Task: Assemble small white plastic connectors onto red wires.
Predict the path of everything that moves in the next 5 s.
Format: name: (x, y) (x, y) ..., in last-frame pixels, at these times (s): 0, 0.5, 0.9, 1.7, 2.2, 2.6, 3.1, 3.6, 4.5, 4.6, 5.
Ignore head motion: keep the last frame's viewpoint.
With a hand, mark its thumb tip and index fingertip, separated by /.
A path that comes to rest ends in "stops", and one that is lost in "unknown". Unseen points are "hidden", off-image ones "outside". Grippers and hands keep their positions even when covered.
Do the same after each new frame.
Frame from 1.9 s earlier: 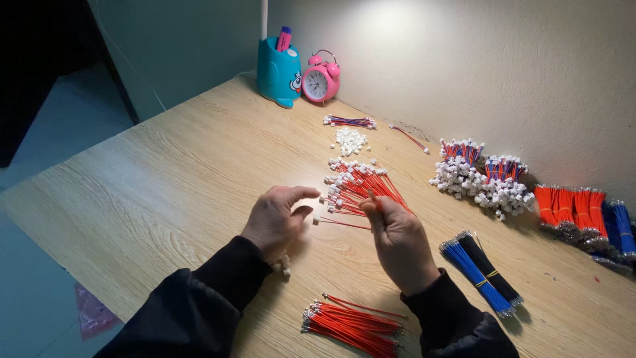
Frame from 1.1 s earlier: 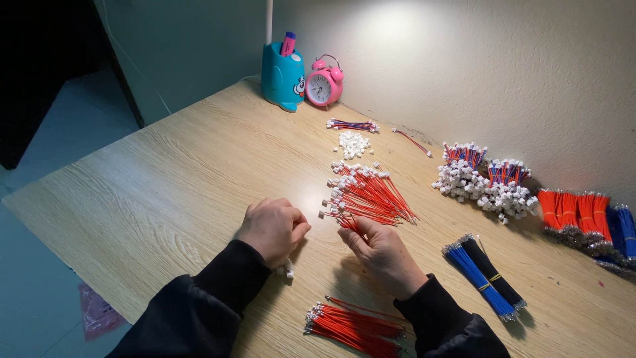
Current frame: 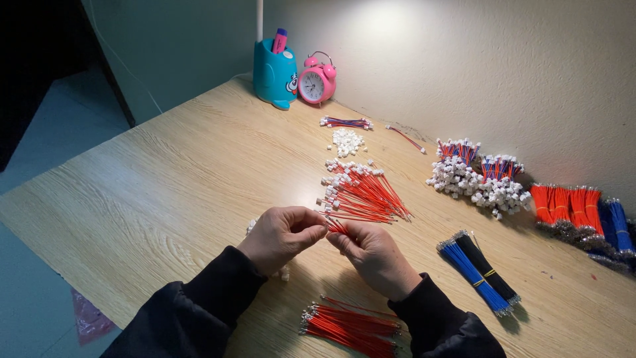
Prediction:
bunch of red wires: (339, 229) (338, 229) (348, 221) (349, 224) (346, 225) (363, 207) (344, 224) (343, 222) (337, 226) stops
small white plastic connector: (324, 225) (324, 227) (325, 222) (323, 225) (329, 226) (316, 211) (312, 224) (312, 224) hidden hidden hidden
left hand: (326, 230)/(329, 229) (325, 231)/(323, 234) (322, 226)/(330, 220) (323, 226)/(327, 220) (328, 227)/(330, 224) (316, 213)/(321, 207) (296, 234)/(289, 229) (288, 221)/(287, 218) (322, 227)/(326, 224) stops
right hand: (328, 237)/(328, 246) (327, 236)/(336, 249) (334, 228)/(343, 238) (334, 231)/(340, 239) (332, 231)/(336, 239) (356, 209)/(348, 208) (336, 226)/(336, 234) (340, 227)/(339, 236) (329, 235)/(328, 236) stops

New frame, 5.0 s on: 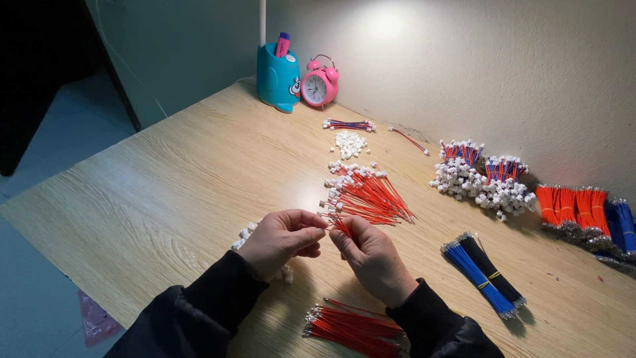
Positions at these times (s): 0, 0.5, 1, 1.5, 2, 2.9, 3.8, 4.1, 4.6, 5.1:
left hand: (324, 230)/(325, 228) (320, 224)/(323, 220) (317, 223)/(323, 218) (320, 225)/(324, 222) (327, 227)/(330, 223) (292, 240)/(287, 234) (291, 246)/(286, 241) (299, 239)/(297, 243) (325, 231)/(326, 233) (322, 236)/(326, 233)
right hand: (331, 234)/(333, 241) (333, 233)/(340, 245) (334, 232)/(341, 247) (334, 233)/(345, 248) (331, 233)/(332, 243) (343, 223)/(344, 234) (337, 231)/(335, 231) (330, 237)/(342, 252) (327, 235)/(332, 250) (330, 233)/(338, 247)

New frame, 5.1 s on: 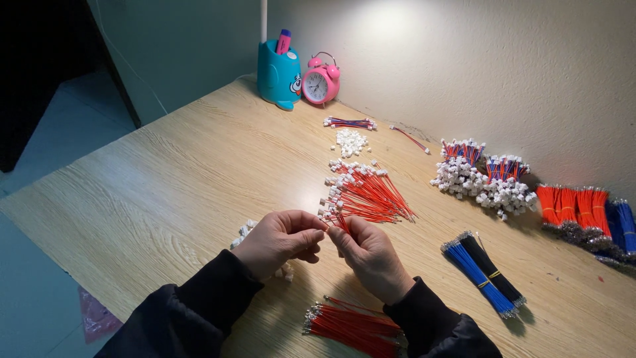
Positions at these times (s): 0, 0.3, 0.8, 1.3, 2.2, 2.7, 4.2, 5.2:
left hand: (323, 233)/(326, 230) (318, 229)/(323, 218) (318, 228)/(320, 223) (320, 225)/(322, 224) (319, 224)/(325, 219) (322, 225)/(328, 220) (318, 223)/(325, 217) (324, 225)/(327, 224)

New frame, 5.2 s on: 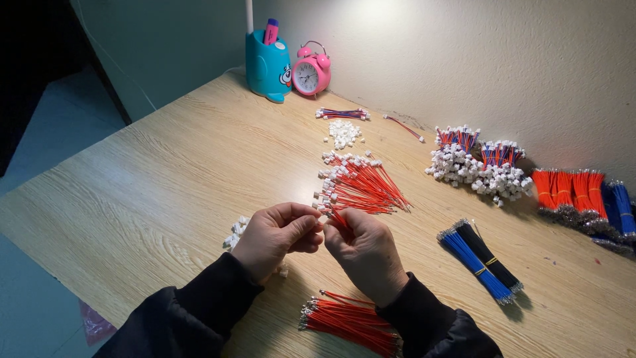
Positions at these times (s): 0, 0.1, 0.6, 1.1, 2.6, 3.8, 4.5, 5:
bunch of red wires: (340, 221) (340, 220) (340, 219) (340, 218) (356, 198) (343, 213) (327, 214) (330, 207)
left hand: (316, 220)/(320, 218) (315, 218)/(318, 216) (310, 216)/(319, 211) (311, 217)/(318, 213) (285, 232)/(291, 225) (264, 200)/(271, 189) (311, 243)/(303, 238) (306, 229)/(298, 228)
right hand: (327, 227)/(340, 243) (326, 227)/(340, 241) (328, 228)/(336, 239) (329, 227)/(340, 241) (350, 202)/(342, 201) (337, 215)/(336, 221) (322, 221)/(323, 227) (323, 215)/(322, 216)

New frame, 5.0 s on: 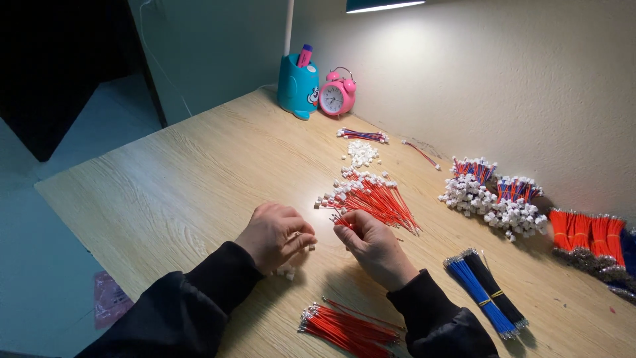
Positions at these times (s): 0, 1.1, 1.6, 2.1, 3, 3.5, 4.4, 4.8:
small white plastic connector: (311, 247) (334, 225) (327, 221) (324, 222) (324, 220) (326, 220) (334, 222) (336, 218)
left hand: (317, 239)/(311, 237) (333, 226)/(335, 223) (323, 218)/(331, 216) (322, 219)/(335, 215) (324, 220)/(326, 219) (324, 218)/(331, 214) (329, 221)/(333, 219) (330, 217)/(334, 213)
right hand: (335, 228)/(334, 229) (339, 227)/(346, 236) (341, 227)/(350, 238) (339, 225)/(348, 238) (338, 225)/(351, 241) (339, 226)/(354, 242) (339, 228)/(349, 240) (342, 223)/(343, 234)

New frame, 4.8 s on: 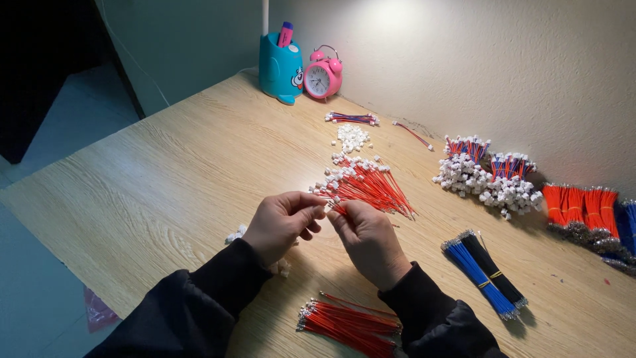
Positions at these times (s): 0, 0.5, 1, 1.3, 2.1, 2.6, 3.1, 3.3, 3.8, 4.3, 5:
bunch of red wires: (340, 209) (352, 200) (349, 202) (339, 210) (347, 210) (345, 214) (346, 214) (344, 213) (340, 215) (340, 213) (354, 202)
left hand: (321, 208)/(324, 203) (309, 240)/(306, 224) (314, 221)/(311, 218) (321, 218)/(323, 215) (313, 211)/(319, 207) (312, 211)/(317, 207) (312, 212)/(318, 207) (314, 214)/(319, 209) (319, 215)/(321, 211) (318, 211)/(322, 206) (303, 220)/(309, 209)
right hand: (334, 213)/(336, 224) (350, 205)/(347, 212) (345, 205)/(340, 209) (330, 218)/(337, 228) (329, 217)/(335, 224) (328, 219)/(341, 231) (332, 216)/(332, 222) (333, 219)/(334, 225) (327, 219)/(339, 234) (327, 218)/(337, 231) (348, 204)/(344, 211)

